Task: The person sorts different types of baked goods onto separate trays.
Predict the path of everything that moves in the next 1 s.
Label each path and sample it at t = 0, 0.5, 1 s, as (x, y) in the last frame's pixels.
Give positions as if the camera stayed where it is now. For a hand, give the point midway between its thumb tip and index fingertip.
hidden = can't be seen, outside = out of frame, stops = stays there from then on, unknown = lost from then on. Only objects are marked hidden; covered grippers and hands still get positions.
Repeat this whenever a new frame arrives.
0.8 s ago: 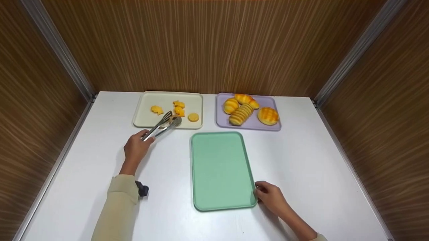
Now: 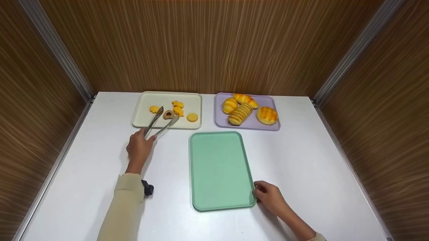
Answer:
metal tongs: (158, 125) (156, 147) (150, 150)
left hand: (155, 131) (151, 156) (146, 160)

